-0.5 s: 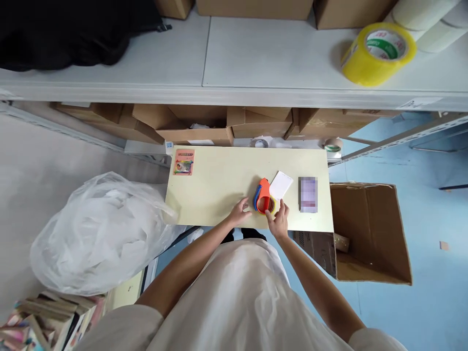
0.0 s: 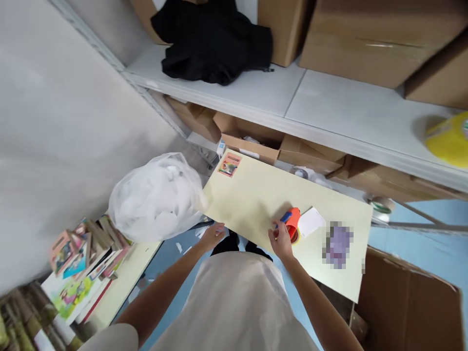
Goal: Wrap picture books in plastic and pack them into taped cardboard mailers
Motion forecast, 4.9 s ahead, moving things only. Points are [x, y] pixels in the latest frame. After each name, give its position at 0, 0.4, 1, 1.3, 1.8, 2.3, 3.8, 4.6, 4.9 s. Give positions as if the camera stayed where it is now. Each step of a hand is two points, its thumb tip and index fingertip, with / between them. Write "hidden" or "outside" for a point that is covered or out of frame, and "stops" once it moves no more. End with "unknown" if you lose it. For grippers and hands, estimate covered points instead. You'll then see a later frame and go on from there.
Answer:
translucent white wrapping sheet: hidden hidden hidden hidden [162, 194] [146, 200] [144, 144] [169, 217] [194, 204]
left hand: [226, 233]/[226, 226] [204, 248]/[207, 238] [169, 212]/[174, 204] [166, 212]/[171, 205] [166, 208]/[170, 204] [140, 198]/[142, 206] [118, 164]/[124, 163] [127, 196]/[129, 190] [141, 174]/[147, 170]
right hand: [272, 231]/[272, 219] [244, 225]/[240, 222] [178, 206]/[179, 195] [177, 204]/[180, 193] [165, 193]/[169, 187] [143, 204]/[156, 188] [96, 194]/[93, 138] [205, 203]/[217, 205] [251, 222]/[250, 213]

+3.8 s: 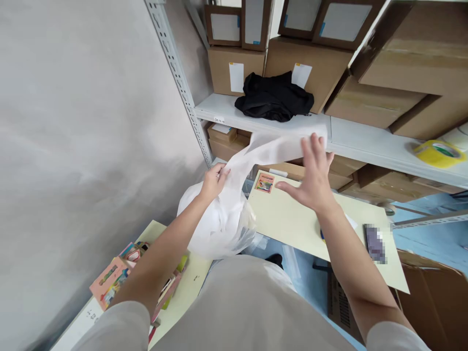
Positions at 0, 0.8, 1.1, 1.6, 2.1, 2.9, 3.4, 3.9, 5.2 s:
translucent white wrapping sheet: [252, 156] [259, 219] [263, 212] [272, 208] [267, 215] [261, 210] [261, 210] [261, 210] [276, 211]
small pink picture book: [265, 182] [265, 182] [265, 182] [265, 182] [265, 182] [265, 184] [269, 186] [303, 228] [310, 223]
left hand: [228, 172]/[229, 172] [211, 205]/[211, 200] [215, 187]/[216, 184] [269, 202]/[271, 194] [272, 227]/[271, 212] [266, 190]/[262, 186] [265, 186]/[265, 184] [296, 233]/[299, 229] [308, 237]/[309, 226]
right hand: [283, 178]/[305, 141] [298, 201]/[303, 203] [315, 222]/[311, 216] [304, 217]/[303, 220] [299, 237]/[299, 221] [279, 201]/[278, 197] [274, 188]/[273, 188] [314, 235]/[311, 233] [314, 233]/[317, 233]

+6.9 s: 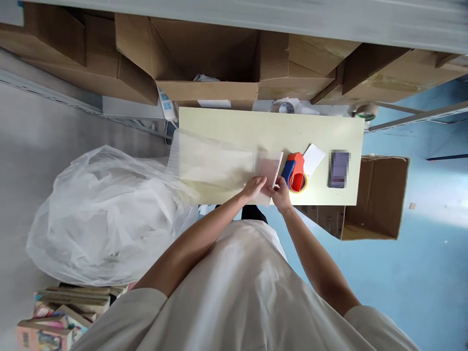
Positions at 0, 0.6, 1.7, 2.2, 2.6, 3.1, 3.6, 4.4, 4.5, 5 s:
translucent white wrapping sheet: [227, 168] [223, 162] [231, 177] [261, 177] [241, 168] [241, 174] [216, 146] [202, 129] stops
small pink picture book: [268, 171] [250, 166] [242, 174] [264, 174] [243, 166] [241, 171] [217, 143] [202, 128] stops
right hand: [267, 186]/[272, 179] [255, 183]/[262, 174] [250, 189]/[256, 180] [265, 186]/[266, 179] [232, 183]/[239, 172] [249, 187]/[252, 178] [223, 163]/[226, 152] [229, 174]/[236, 160] [241, 190]/[247, 177] [238, 203]/[236, 195]

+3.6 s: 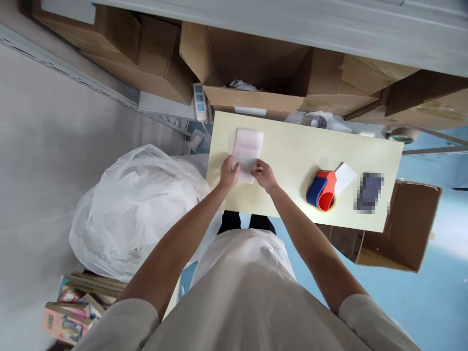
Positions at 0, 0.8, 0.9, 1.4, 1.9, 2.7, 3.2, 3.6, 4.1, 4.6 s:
translucent white wrapping sheet: [246, 154] [235, 136] stops
small pink picture book: [247, 151] [235, 135] stops
small cardboard mailer box with white labels: hidden hidden hidden outside outside outside outside outside outside [238, 269]
left hand: [240, 163]/[235, 156] [240, 175]/[237, 162] [246, 193]/[246, 181] [233, 246]/[229, 229] outside/[180, 341] outside outside outside outside outside
right hand: [251, 172]/[254, 161] [258, 184]/[265, 171] [267, 202]/[273, 189] [265, 216]/[262, 207] [183, 301]/[182, 284] outside outside outside outside [302, 303]/[299, 288]

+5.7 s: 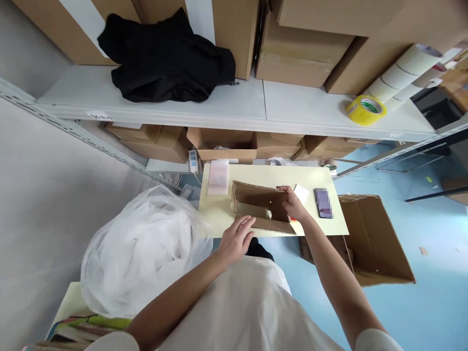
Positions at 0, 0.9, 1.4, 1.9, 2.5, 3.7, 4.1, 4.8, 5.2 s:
orange and blue tape dispenser: [288, 200] [288, 200] [288, 200] [288, 200] [288, 200] [284, 202] [285, 203] [272, 201] [272, 200]
small cardboard mailer box with white labels: [262, 207] [273, 209] [270, 210] [264, 210] [261, 212] [272, 210] [269, 213] [257, 224] [256, 230]
left hand: [250, 232]/[255, 221] [245, 232]/[241, 208] [240, 212]/[242, 208] [237, 212]/[232, 202] [237, 212]/[225, 199] [261, 218]/[255, 200] [262, 222]/[257, 203] [255, 208]/[256, 201] [257, 198]/[254, 202]
right hand: [285, 205]/[279, 189] [292, 225]/[284, 209] [284, 212]/[280, 214] [280, 210]/[281, 201] [276, 211]/[282, 185] [284, 216]/[286, 213] [297, 210]/[294, 210] [281, 192]/[290, 201] [283, 192]/[290, 203]

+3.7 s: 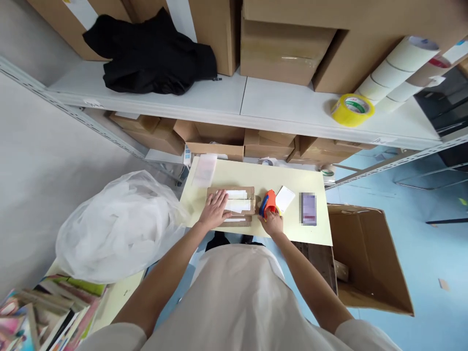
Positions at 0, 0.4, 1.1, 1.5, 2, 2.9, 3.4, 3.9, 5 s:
orange and blue tape dispenser: [268, 204] [267, 204] [235, 200] [235, 200] [238, 201] [240, 205] [242, 207] [243, 203] [280, 201]
small cardboard mailer box with white labels: [233, 206] [230, 208] [207, 215] [197, 219] [197, 219] [197, 219] [197, 219] [215, 210] [234, 190]
left hand: [232, 214]/[230, 196] [232, 218]/[230, 199] [222, 202]/[228, 196] [224, 192]/[223, 197] [218, 190]/[222, 197] [204, 198]/[204, 202] unknown
right hand: [260, 217]/[264, 214] [273, 212]/[271, 211] [248, 190]/[259, 200] [250, 190]/[259, 202] [253, 191]/[261, 202] [252, 196]/[262, 207] [253, 197]/[265, 207] [254, 195]/[265, 206] [285, 197]/[293, 206]

